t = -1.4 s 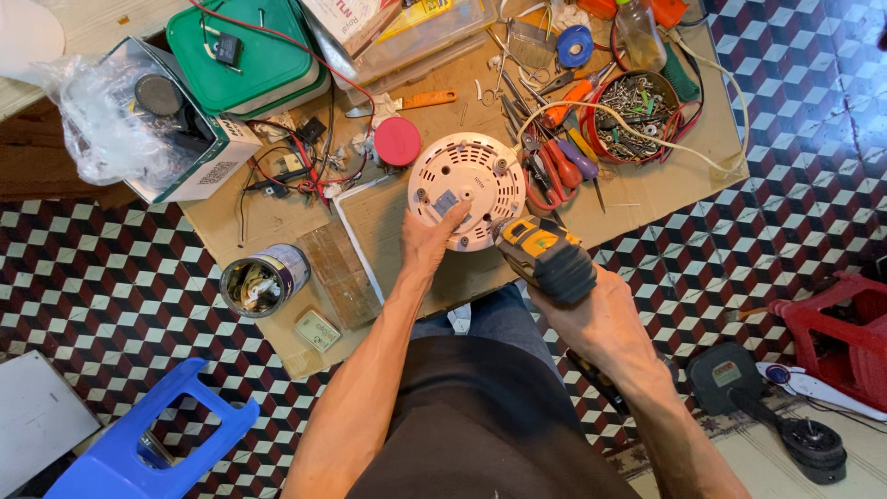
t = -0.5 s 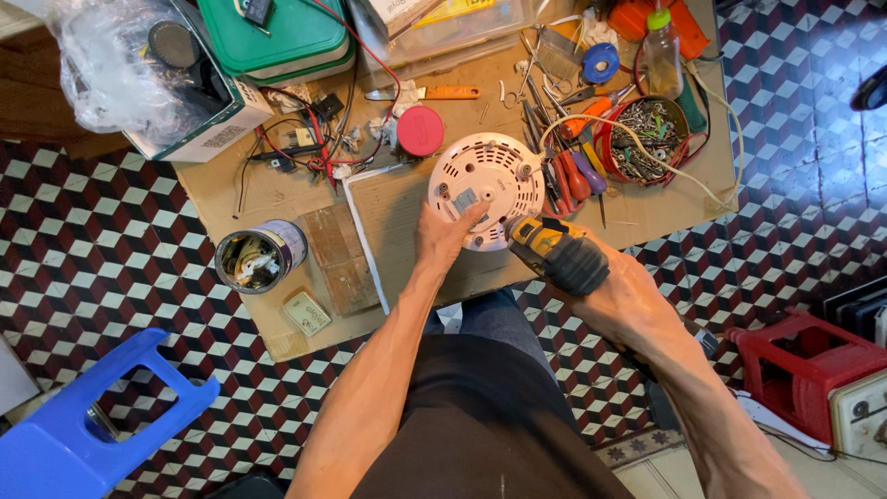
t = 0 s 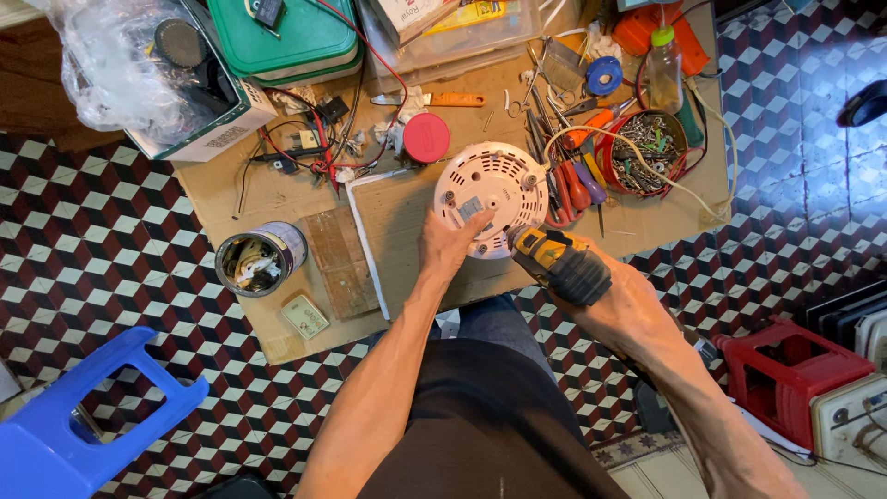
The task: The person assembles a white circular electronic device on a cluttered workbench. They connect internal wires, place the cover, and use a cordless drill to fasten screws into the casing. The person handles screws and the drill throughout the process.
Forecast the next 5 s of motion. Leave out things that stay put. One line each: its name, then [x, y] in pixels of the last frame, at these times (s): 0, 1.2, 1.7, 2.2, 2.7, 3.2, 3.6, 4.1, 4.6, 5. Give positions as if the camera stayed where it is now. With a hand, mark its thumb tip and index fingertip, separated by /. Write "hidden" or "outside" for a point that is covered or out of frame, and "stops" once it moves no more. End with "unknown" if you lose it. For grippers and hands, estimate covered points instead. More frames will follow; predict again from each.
yellow and black cordless drill: [560, 263] [561, 263] [556, 264] [551, 272] [565, 253] [592, 246] [627, 287] [635, 318] [602, 363] [594, 371]
white round vented device: [492, 200] [496, 202] [494, 205] [497, 207] [500, 218] [497, 203] stops
left hand: [490, 215]/[472, 193] [494, 217]/[476, 197] [493, 220]/[480, 198] [492, 221]/[473, 198] [496, 232]/[475, 214] [390, 171]/[351, 166] [290, 37]/[250, 45] [290, 67]/[283, 68] [459, 254]/[467, 246] [467, 264]/[476, 258]
right hand: [548, 289]/[556, 239] [553, 293]/[555, 237] [562, 292]/[556, 238] [582, 300]/[550, 233] [590, 268]/[550, 217] [580, 274]/[577, 217] [588, 301]/[609, 255] [591, 343]/[606, 303] [581, 399]/[581, 369] [581, 402]/[585, 377]

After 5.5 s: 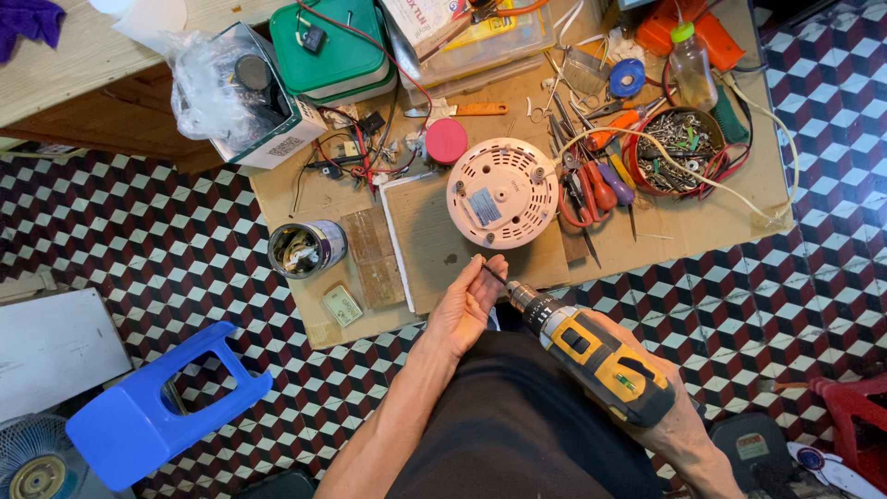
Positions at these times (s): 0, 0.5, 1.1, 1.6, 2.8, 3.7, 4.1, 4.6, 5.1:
yellow and black cordless drill: [604, 365] [550, 290] [545, 233] [564, 253] [581, 281] [585, 289] [565, 284] [576, 290] [612, 243]
small metal screw: [484, 265] [477, 211] [473, 198] hidden hidden hidden hidden [461, 219] [463, 186]
left hand: [474, 260]/[491, 259] [472, 216]/[487, 211] [479, 211]/[491, 201] [455, 200]/[461, 199] [456, 212]/[453, 202] [440, 271]/[427, 247] [463, 281]/[445, 268] [444, 220]/[449, 211] [450, 180]/[466, 179]
right hand: [583, 383]/[587, 323] [543, 321]/[551, 253] [542, 268]/[556, 251] [551, 294]/[551, 273] [558, 321]/[566, 295] [567, 328]/[556, 304] [552, 327]/[549, 301] [553, 324]/[556, 301] [574, 280]/[558, 261]

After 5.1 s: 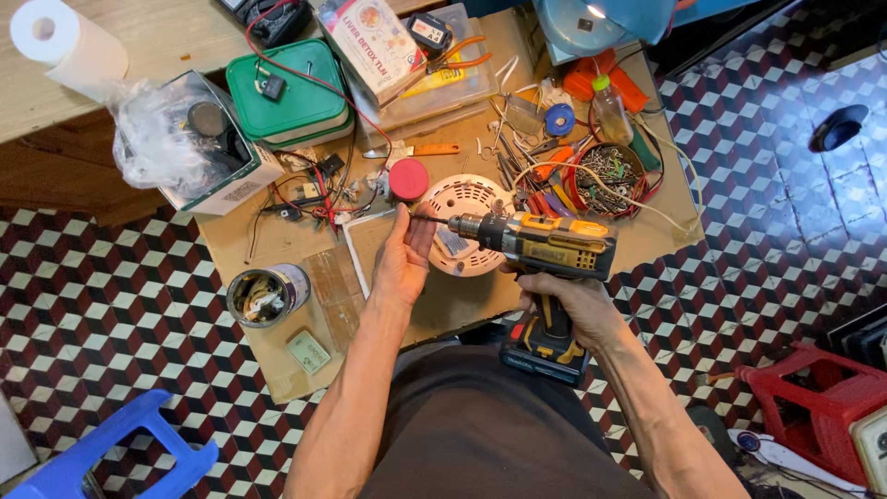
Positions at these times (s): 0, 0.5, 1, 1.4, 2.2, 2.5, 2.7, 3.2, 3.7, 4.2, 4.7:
yellow and black cordless drill: [553, 247] [565, 270] [572, 326] [544, 328] [550, 319] [554, 317] [557, 318] [543, 315] [522, 255] [504, 236] [483, 219]
small metal screw: [413, 215] [429, 225] [454, 239] [433, 252] [428, 242] [429, 239] [429, 238] [448, 233] [441, 227] [442, 224] hidden
left hand: [400, 210]/[415, 208] [418, 219]/[428, 218] [443, 231]/[460, 235] [424, 239]/[434, 247] [416, 231]/[436, 235] [416, 233]/[431, 234] [418, 232]/[437, 235] [440, 234]/[456, 231] [446, 234]/[454, 221] [444, 231]/[451, 223] [448, 244]/[415, 234]
right hand: [525, 282]/[509, 268] [533, 297]/[522, 284] [532, 344]/[537, 330] [514, 356]/[518, 335] [518, 347]/[520, 325] [519, 343]/[526, 321] [521, 344]/[528, 325] [529, 350]/[533, 322] [513, 292]/[526, 275] [503, 266]/[513, 244] [494, 249]/[504, 226]

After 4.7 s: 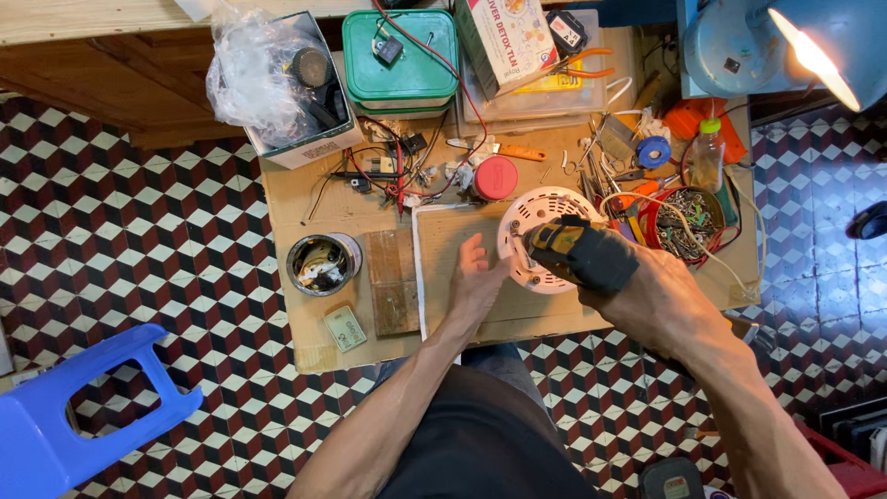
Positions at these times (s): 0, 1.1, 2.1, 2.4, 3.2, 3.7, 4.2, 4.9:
yellow and black cordless drill: [581, 254] [588, 231] [578, 239] [579, 239] [627, 255] [653, 259] [686, 254] [760, 384]
white round vented device: [550, 238] [551, 241] [548, 240] [547, 250] [515, 243] stops
small metal screw: [431, 37] [431, 37] [431, 37] [431, 37] [431, 37] hidden hidden [597, 261]
left hand: [513, 260]/[476, 239] [542, 251]/[511, 244] [537, 252]/[510, 244] [538, 262]/[504, 251] [431, 163]/[413, 148] [379, 28]/[377, 30] [464, 173]/[463, 168] [584, 248]/[599, 252]
right hand: [588, 288]/[600, 266] [586, 273]/[586, 255] [579, 276]/[592, 249] [589, 269]/[602, 255] [607, 289]/[613, 253] [617, 284]/[623, 267] [640, 277]/[637, 261] [700, 396]/[694, 363]

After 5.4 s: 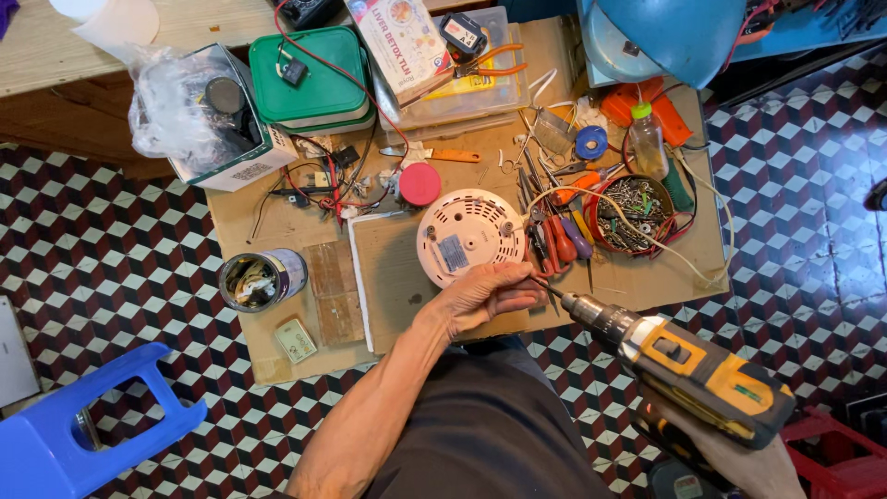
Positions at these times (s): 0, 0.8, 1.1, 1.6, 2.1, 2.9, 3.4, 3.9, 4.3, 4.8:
yellow and black cordless drill: [701, 377] [612, 308] [592, 285] [572, 249] [591, 230] [588, 227] [582, 227] [582, 230] [576, 223] [574, 227]
small metal screw: [532, 277] [513, 243] [512, 239] hidden hidden hidden hidden hidden hidden hidden
left hand: [522, 268]/[536, 276] [514, 251]/[527, 242] [513, 245]/[526, 242] [469, 256]/[419, 227] [460, 261]/[449, 242] stops
right hand: [658, 402]/[664, 374] [593, 341]/[597, 314] [583, 319]/[595, 286] [569, 276]/[578, 256] [580, 264]/[588, 242] [578, 265]/[581, 239] [578, 266]/[587, 249] [580, 266]/[587, 241] [571, 261]/[580, 233] [581, 262]/[583, 234]

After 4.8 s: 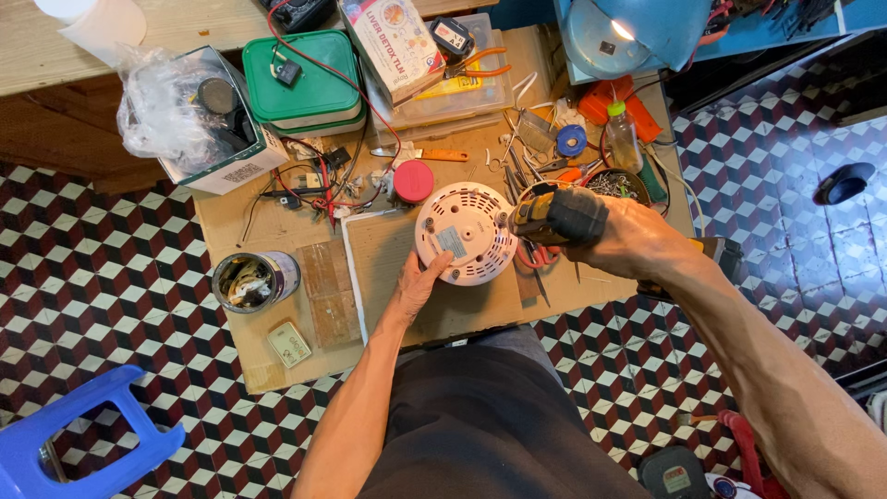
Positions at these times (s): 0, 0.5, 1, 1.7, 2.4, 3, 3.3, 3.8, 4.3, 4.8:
yellow and black cordless drill: [559, 216] [557, 212] [556, 221] [549, 217] [549, 221] [539, 240] [531, 228] [535, 242] [541, 240] [548, 243]
white round vented device: [467, 233] [466, 234] [465, 234] [464, 234] [463, 234] [455, 242] stops
left hand: [449, 255]/[438, 245] [449, 256]/[437, 242] [447, 254]/[437, 243] [447, 255]/[437, 241] [446, 255]/[436, 242] [434, 262]/[427, 258] [429, 263]/[422, 263] [487, 262]/[478, 234] [485, 251]/[474, 234] [485, 249]/[474, 232]
right hand: [568, 248]/[566, 223] [566, 246]/[561, 211] [564, 245]/[561, 214] [550, 233]/[543, 197] [559, 233]/[545, 199] [539, 261]/[535, 201] [527, 257]/[525, 218] [530, 270]/[533, 223] [526, 274]/[539, 227] [530, 276]/[547, 241]

